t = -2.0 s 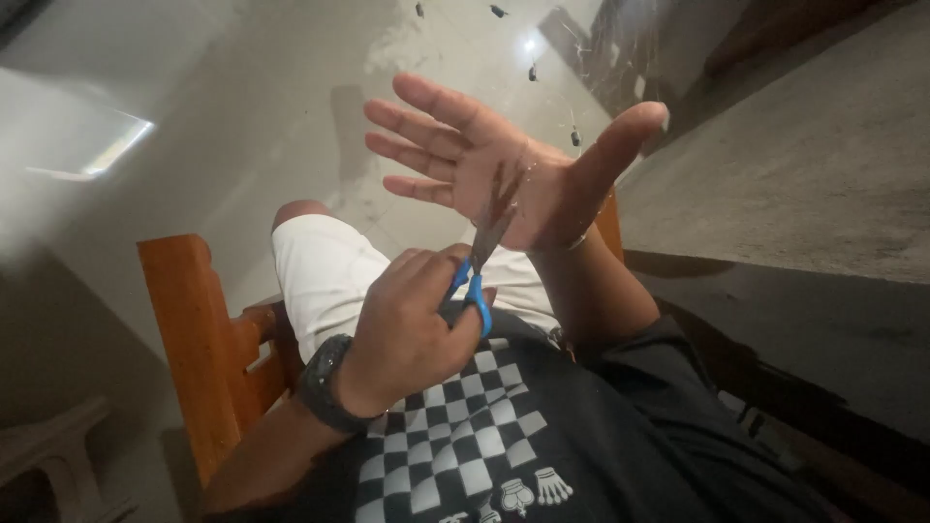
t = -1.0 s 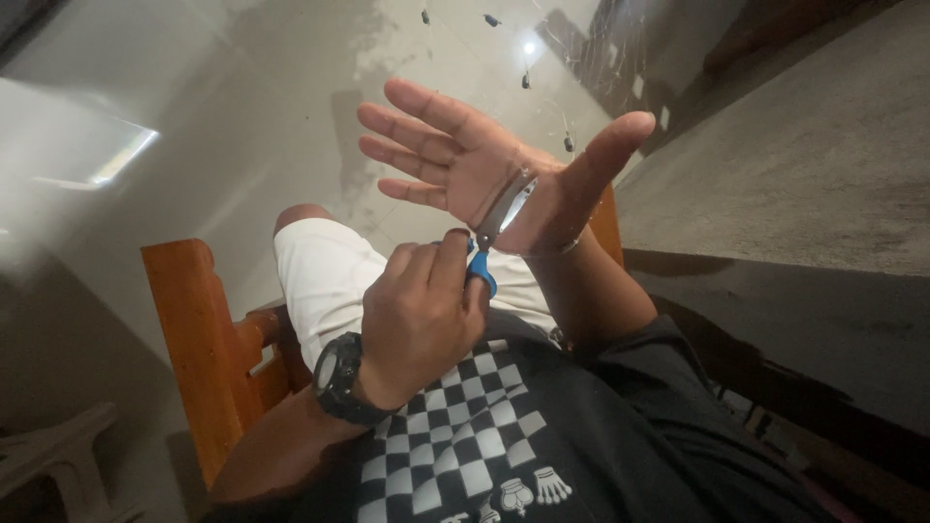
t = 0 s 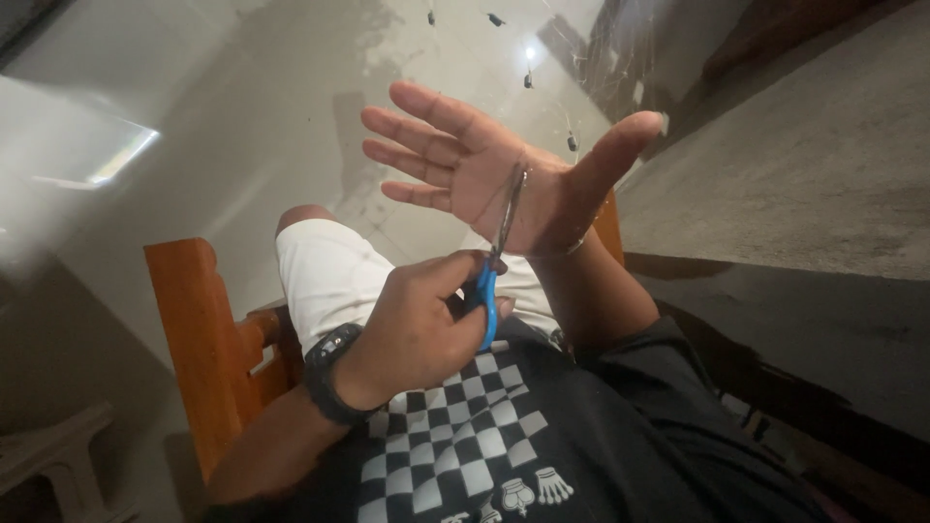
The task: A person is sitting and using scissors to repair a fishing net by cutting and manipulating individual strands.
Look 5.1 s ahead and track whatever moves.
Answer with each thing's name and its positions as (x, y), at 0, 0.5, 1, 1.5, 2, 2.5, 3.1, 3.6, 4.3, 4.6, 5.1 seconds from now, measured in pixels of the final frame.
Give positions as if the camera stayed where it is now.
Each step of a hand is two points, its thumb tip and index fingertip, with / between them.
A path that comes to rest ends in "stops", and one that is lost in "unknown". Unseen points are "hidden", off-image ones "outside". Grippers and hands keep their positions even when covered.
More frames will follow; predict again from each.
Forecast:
blue-handled scissors: (493, 263) (497, 259) (473, 261) (449, 254) (492, 270) (493, 273) (500, 265) (496, 267) (489, 190) (451, 173) (357, 159)
left hand: (512, 298)/(506, 268) (513, 299)/(512, 277) (489, 308)/(493, 291) (439, 289)/(448, 263) (499, 320)/(506, 293) (500, 329)/(512, 308) (510, 321)/(521, 308) (505, 321)/(513, 315) (499, 204)/(478, 168) (475, 183)/(447, 170) (407, 168)/(371, 147)
right hand: (605, 158)/(402, 79) (655, 140)/(401, 94) (649, 142)/(410, 98) (662, 148)/(424, 105) (658, 155)/(415, 104) (659, 159)/(414, 101) (661, 155)/(413, 98) (652, 155)/(411, 106) (650, 166)/(415, 112) (659, 164)/(420, 112) (675, 165)/(445, 115)

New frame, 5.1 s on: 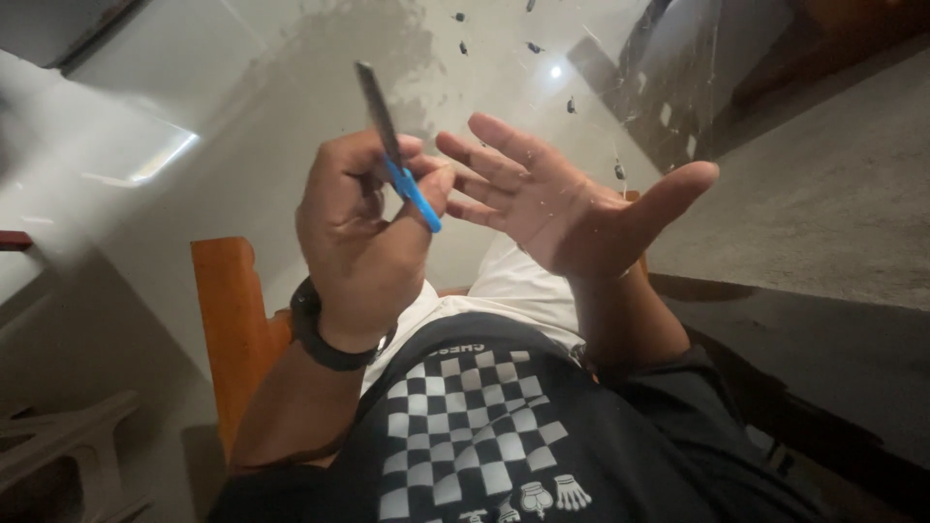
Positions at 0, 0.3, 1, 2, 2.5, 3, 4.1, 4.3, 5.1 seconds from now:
blue-handled scissors: (397, 163) (344, 170) (346, 197) (420, 194) (415, 206) (498, 257) (481, 284) (470, 252) (412, 239)
clear fishing net with weighted line: (610, 170) (609, 170) (612, 173) (629, 175) (631, 173) (644, 171) (658, 176) stops
left hand: (442, 174)/(411, 152) (406, 181)/(365, 164) (414, 212)/(373, 193) (462, 221)/(436, 187) (459, 238)/(440, 200) (501, 304)/(504, 277) (491, 343)/(496, 322) (479, 289)/(470, 271) (408, 312)/(423, 295)
right hand: (701, 179)/(481, 125) (703, 173)/(479, 124) (707, 182)/(489, 117) (718, 177)/(492, 121) (703, 172)/(488, 118) (674, 156)/(482, 105) (726, 192)/(485, 126) (731, 189)/(482, 133) (749, 185)/(500, 184)

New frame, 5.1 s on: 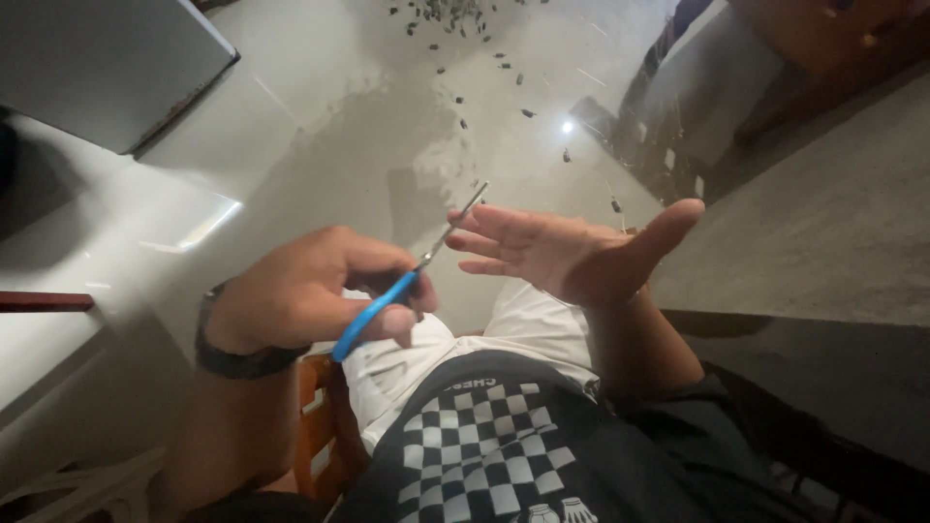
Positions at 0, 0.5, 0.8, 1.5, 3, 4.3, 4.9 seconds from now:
blue-handled scissors: (416, 270) (457, 274) (450, 287) (468, 259) (471, 252) (539, 197) (523, 244)
clear fishing net with weighted line: (610, 206) (597, 204) (599, 203) (612, 202) (616, 207) (629, 215) (635, 211)
left hand: (412, 330)/(428, 319) (450, 330)/(463, 319) (444, 345)/(454, 338) (466, 310)/(472, 308) (470, 313)/(475, 305) (418, 277)/(394, 294) (389, 292)/(377, 312)

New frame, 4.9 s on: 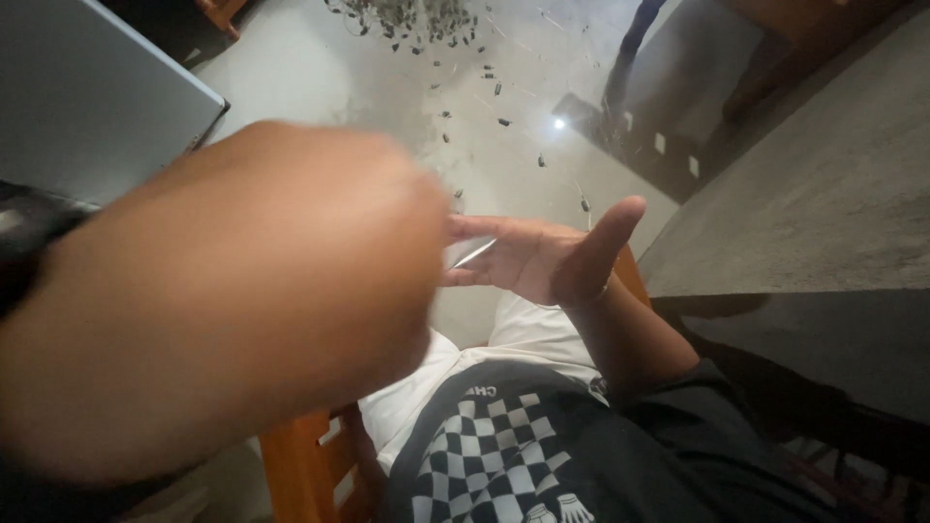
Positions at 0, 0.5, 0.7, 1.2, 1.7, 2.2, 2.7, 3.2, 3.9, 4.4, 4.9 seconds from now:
blue-handled scissors: (456, 257) (462, 236) (510, 224) (423, 199) (414, 234) (309, 331) (300, 351) (299, 354) (298, 362) stops
clear fishing net with weighted line: (584, 206) (584, 210) (581, 209) (580, 204) (522, 205) (464, 280) (451, 305) stops
left hand: (326, 321)/(320, 342) (364, 300)/(341, 308) (404, 296)/(370, 314) (346, 270)/(292, 275) (399, 229)/(426, 226) (337, 337)/(332, 321) (333, 353)/(323, 344) (336, 356)/(323, 349) stops
right hand: (645, 203)/(440, 227) (630, 208)/(443, 245) (635, 206)/(432, 257) (635, 197)/(439, 227) (589, 160)/(425, 222) (588, 183)/(523, 209) (623, 223)/(568, 243) (597, 260)/(575, 256) (601, 265)/(575, 258) (602, 254)/(578, 250) (601, 255)/(577, 250)

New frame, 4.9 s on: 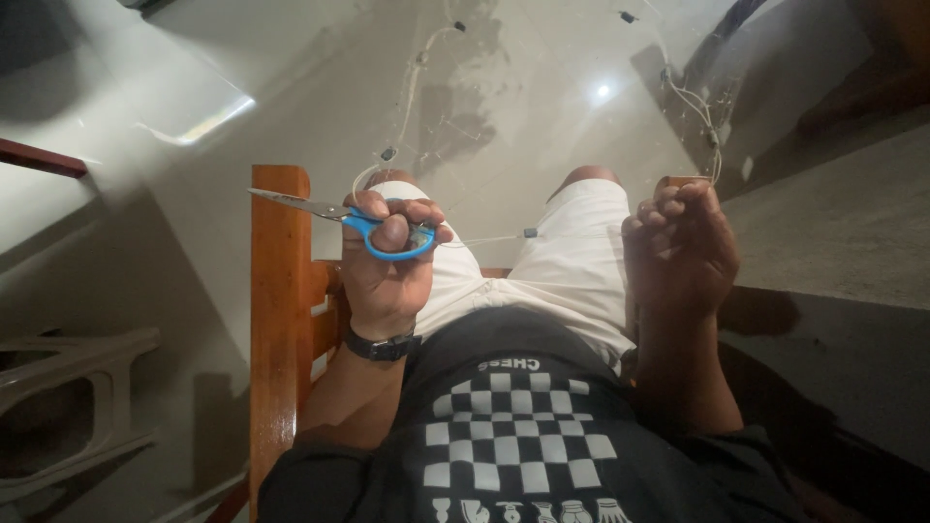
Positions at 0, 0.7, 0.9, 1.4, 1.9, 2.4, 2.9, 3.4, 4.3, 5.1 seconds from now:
blue-handled scissors: (343, 215) (324, 247) (302, 264) (276, 339) (279, 333) (333, 243) (340, 202) (466, 104) (542, 124) (512, 95)
clear fishing net with weighted line: (529, 215) (510, 217) (485, 203) (417, 149) (417, 96) (458, 87) (568, 127) (655, 144) (676, 168) (668, 152)
left hand: (396, 226)/(380, 215) (381, 260)/(362, 246) (360, 279)/(341, 264) (344, 358)/(332, 343) (344, 355)/(332, 337) (387, 245)/(386, 239) (344, 193)/(378, 182) (361, 138)/(390, 131) (414, 36)/(373, 47) (331, 132)/(312, 144)
right hand: (712, 208)/(695, 192) (642, 190)/(649, 164) (600, 180)/(610, 153) (392, 104)/(377, 107) (426, 65)/(440, 81) (639, 59)/(449, 108) (712, 148)/(560, 190) (765, 217)/(587, 205) (765, 242)/(599, 200) (761, 236)/(586, 201)

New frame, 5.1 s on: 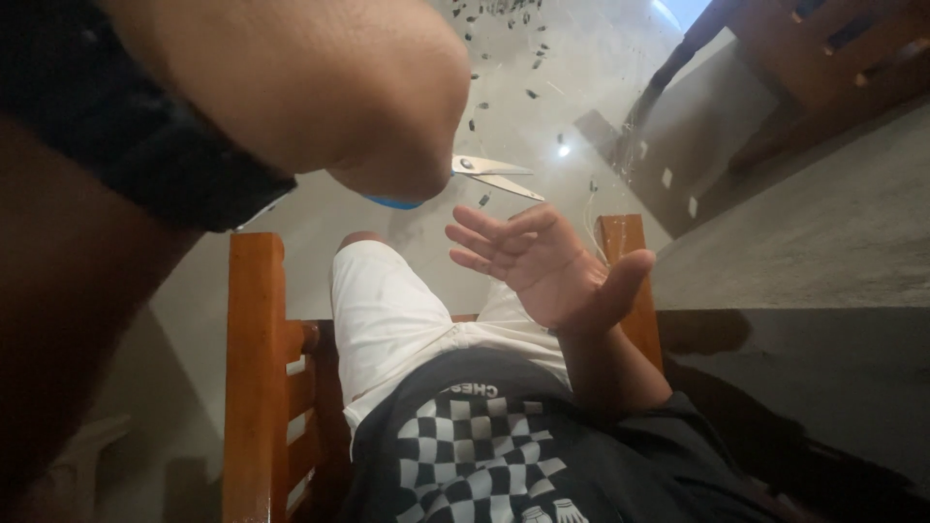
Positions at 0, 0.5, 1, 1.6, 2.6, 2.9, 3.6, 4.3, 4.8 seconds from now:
blue-handled scissors: (462, 166) (469, 170) (483, 53) (487, 90) (387, 116) (310, 111) (268, 111) (503, 335) (513, 308)
clear fishing net with weighted line: (564, 200) (564, 200) (566, 201) (555, 189) (529, 184) (508, 176) (484, 184) (594, 218) (597, 215)
left hand: (307, 207)/(290, 218) (310, 204)/(298, 216) (460, 80)/(453, 95) (511, 148)/(479, 138) (462, 174)/(440, 137) (399, 166)/(375, 132) (355, 161)/(329, 128) (509, 390)/(511, 369) (517, 356)/(517, 347)
right hand: (644, 257)/(510, 243) (646, 257)/(507, 243) (644, 267)/(512, 249) (634, 247)/(522, 235) (553, 207)/(544, 213) (566, 181)/(560, 187) (546, 185)/(549, 209) (597, 241)/(587, 262) (597, 240)/(585, 252)

